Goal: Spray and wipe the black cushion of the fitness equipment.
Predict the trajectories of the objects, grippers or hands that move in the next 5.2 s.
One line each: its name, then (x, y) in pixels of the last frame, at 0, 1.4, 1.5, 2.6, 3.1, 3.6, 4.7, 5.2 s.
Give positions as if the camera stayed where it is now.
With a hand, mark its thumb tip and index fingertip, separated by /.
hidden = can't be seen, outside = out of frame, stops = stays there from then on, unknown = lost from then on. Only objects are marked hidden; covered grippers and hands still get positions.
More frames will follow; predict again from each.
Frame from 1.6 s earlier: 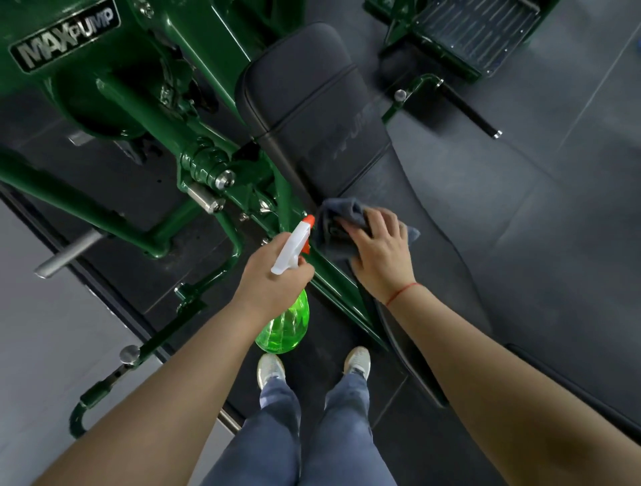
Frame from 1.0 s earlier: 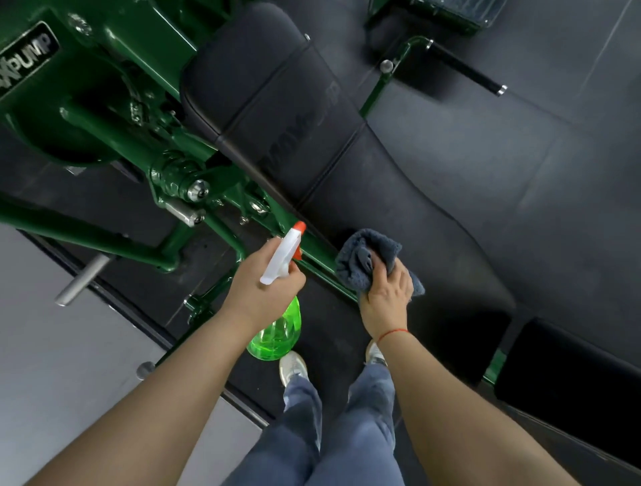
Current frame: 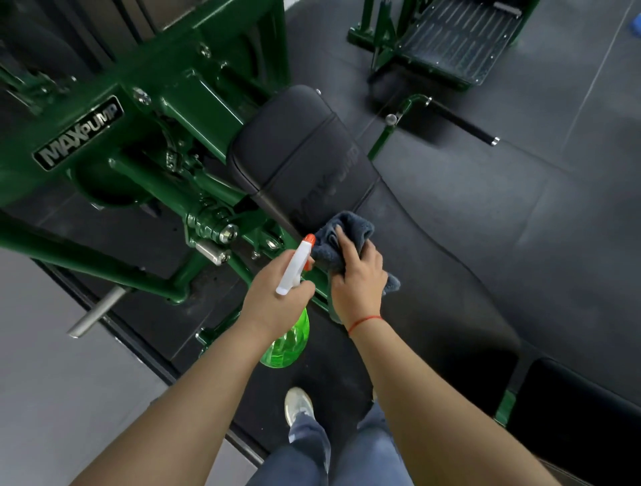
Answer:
green spray bottle with white and orange nozzle: (288, 326) (259, 223) (257, 223) (254, 229) (251, 231) (250, 231) (226, 261) (198, 300)
dark blue-gray cloth: (349, 246) (353, 149) (351, 152) (374, 163) (344, 118) (370, 156) (302, 226) (269, 194)
left hand: (310, 280)/(312, 268) (266, 180)/(239, 111) (266, 180)/(235, 111) (263, 181)/(237, 121) (263, 182)/(236, 121) (260, 179)/(239, 121) (228, 209)/(214, 156) (193, 250)/(177, 232)
right hand: (339, 271)/(338, 229) (351, 153)/(354, 114) (347, 163)/(352, 121) (360, 135)/(365, 149) (331, 83)/(336, 100) (360, 145)/(378, 134) (300, 247)/(278, 233) (242, 232)/(229, 219)

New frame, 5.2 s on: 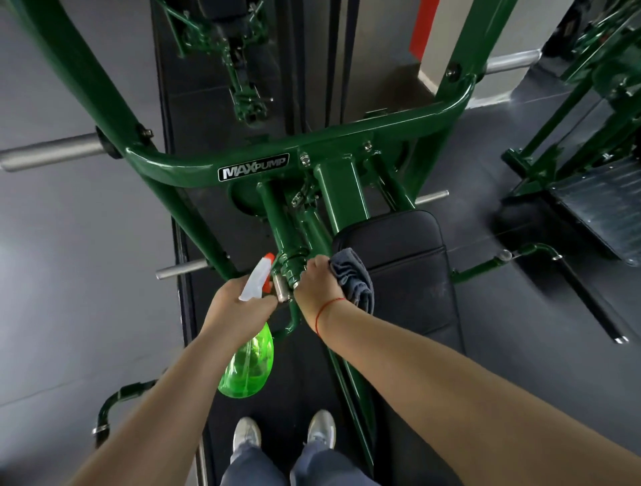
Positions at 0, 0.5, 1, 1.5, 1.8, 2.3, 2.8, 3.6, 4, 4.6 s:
green spray bottle with white and orange nozzle: (250, 344) (264, 347) (306, 335) (291, 304) (286, 300) (298, 296) (332, 291) (338, 300) (336, 301) (332, 302)
dark blue-gray cloth: (351, 281) (366, 320) (456, 280) (407, 234) (429, 233) (355, 277) (436, 263) (376, 218) (461, 246) (433, 223)
left hand: (271, 302)/(268, 283) (285, 306)/(292, 293) (335, 290)/(334, 291) (319, 266)/(328, 249) (306, 263)/(323, 220) (316, 258)/(334, 219) (359, 259)/(386, 210) (358, 267)/(378, 248) unknown
right hand: (312, 299)/(310, 281) (346, 350)/(332, 336) (449, 269)/(464, 253) (392, 230)/(405, 204) (419, 227)/(449, 200) (345, 295)/(337, 258) (432, 250)/(461, 235) (342, 215)/(358, 212) (436, 217)/(444, 228) (429, 184)/(427, 200)

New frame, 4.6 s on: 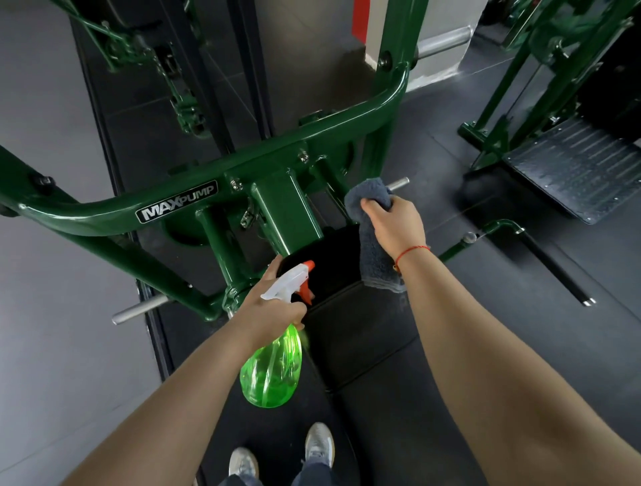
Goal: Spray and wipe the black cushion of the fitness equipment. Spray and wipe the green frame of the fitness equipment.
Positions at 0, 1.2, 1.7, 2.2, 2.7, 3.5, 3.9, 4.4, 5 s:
green spray bottle with white and orange nozzle: (277, 351) (211, 388) (216, 393) (201, 383) (135, 382) (60, 407) (66, 424) (81, 433) (117, 427)
dark blue-gray cloth: (379, 238) (369, 235) (375, 234) (393, 264) (307, 302) (299, 287) (285, 267) (286, 270) (287, 260)
left hand: (299, 307)/(310, 261) (231, 337)/(242, 299) (243, 340)/(250, 331) (222, 335)/(225, 319) (171, 336)/(167, 325) (97, 358)/(109, 342) (96, 374)/(110, 357) (117, 385)/(129, 371) (160, 378)/(150, 380)
right hand: (367, 197)/(369, 213) (363, 207)/(382, 199) (356, 205)/(373, 207) (396, 230)/(406, 243) (290, 303)/(310, 278) (257, 316)/(262, 294) (246, 270)/(248, 247) (265, 293)/(273, 264) (277, 280)/(273, 247)

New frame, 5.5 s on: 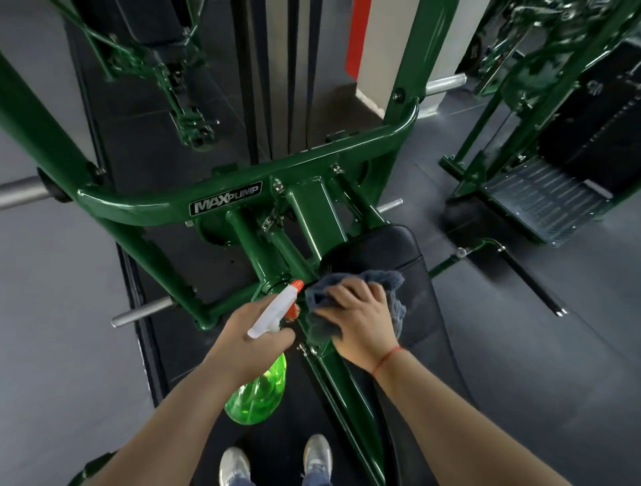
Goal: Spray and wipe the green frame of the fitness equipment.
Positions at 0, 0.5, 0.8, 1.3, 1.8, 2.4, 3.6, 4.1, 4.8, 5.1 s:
green spray bottle with white and orange nozzle: (260, 374) (271, 350) (256, 313) (220, 259) (209, 241) (203, 204) (210, 210) stops
dark blue-gray cloth: (356, 299) (348, 247) (403, 227) (400, 252) (356, 208) (318, 232) (337, 229) (302, 215) (327, 229) (304, 223)
left hand: (285, 333)/(281, 329) (292, 304)/(295, 289) (281, 271)/(291, 246) (253, 232)/(254, 233) (244, 216)/(242, 214) (230, 185)/(238, 143) (227, 184)/(237, 151) stops
right hand: (333, 331)/(315, 310) (333, 239)/(323, 232) (398, 210)/(390, 204) (402, 236)/(418, 238) (345, 194)/(368, 176) (310, 233)/(334, 225) (338, 215)/(351, 233) (297, 219)/(319, 211) (330, 211)/(350, 220) (294, 227)/(304, 208)

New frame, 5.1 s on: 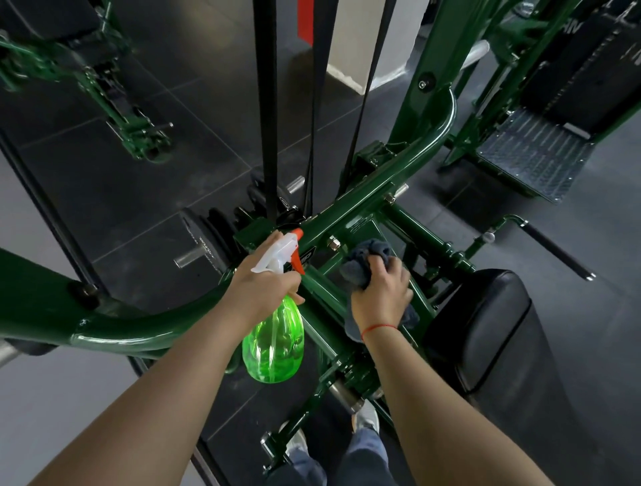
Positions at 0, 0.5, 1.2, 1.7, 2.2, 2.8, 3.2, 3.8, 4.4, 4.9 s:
green spray bottle with white and orange nozzle: (275, 321) (272, 323) (257, 434) (237, 437) (209, 404) (210, 390) (210, 387) (208, 392) (197, 404) (236, 420)
dark blue-gray cloth: (373, 283) (396, 285) (370, 297) (333, 332) (307, 311) (312, 288) (338, 299) (347, 312) (332, 340) (352, 301)
left hand: (291, 278)/(286, 224) (286, 282)/(289, 229) (287, 383)/(281, 385) (256, 378)/(259, 373) (213, 355)/(199, 295) (213, 348)/(203, 293) (214, 348)/(208, 295) (213, 350)/(205, 294) (210, 350)/(205, 302) (249, 366)/(262, 347)
right hand: (361, 290)/(367, 262) (356, 299)/(345, 293) (373, 308)/(357, 284) (322, 361)/(300, 336) (287, 329)/(268, 311) (293, 288)/(298, 277) (310, 274)/(321, 287) (326, 288)/(334, 304) (309, 308)/(323, 327) (360, 265)/(354, 275)

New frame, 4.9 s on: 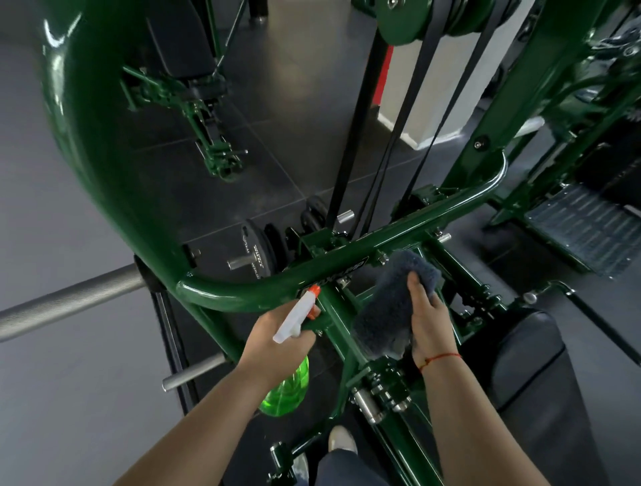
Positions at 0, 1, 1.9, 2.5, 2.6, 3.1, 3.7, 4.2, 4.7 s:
green spray bottle with white and orange nozzle: (288, 373) (362, 332) (320, 336) (320, 337) (319, 337) (319, 338) (311, 341) (284, 351) (189, 377)
dark blue-gray cloth: (396, 303) (456, 228) (374, 247) (361, 269) (379, 263) (443, 245) (456, 246) (406, 241) (322, 272)
left hand: (305, 333)/(319, 320) (372, 287)/(376, 264) (316, 287)/(327, 269) (318, 289)/(329, 261) (318, 286)/(328, 263) (314, 291)/(315, 297) (313, 293)/(306, 297) (297, 303)/(286, 282) (205, 326)/(223, 281)
right hand: (408, 272)/(401, 282) (474, 194)/(471, 196) (374, 264)/(360, 239) (355, 293)/(337, 271) (371, 281)/(356, 259) (417, 243)/(418, 227) (454, 227)/(458, 217) (406, 216)/(413, 210) (300, 277)/(319, 256)

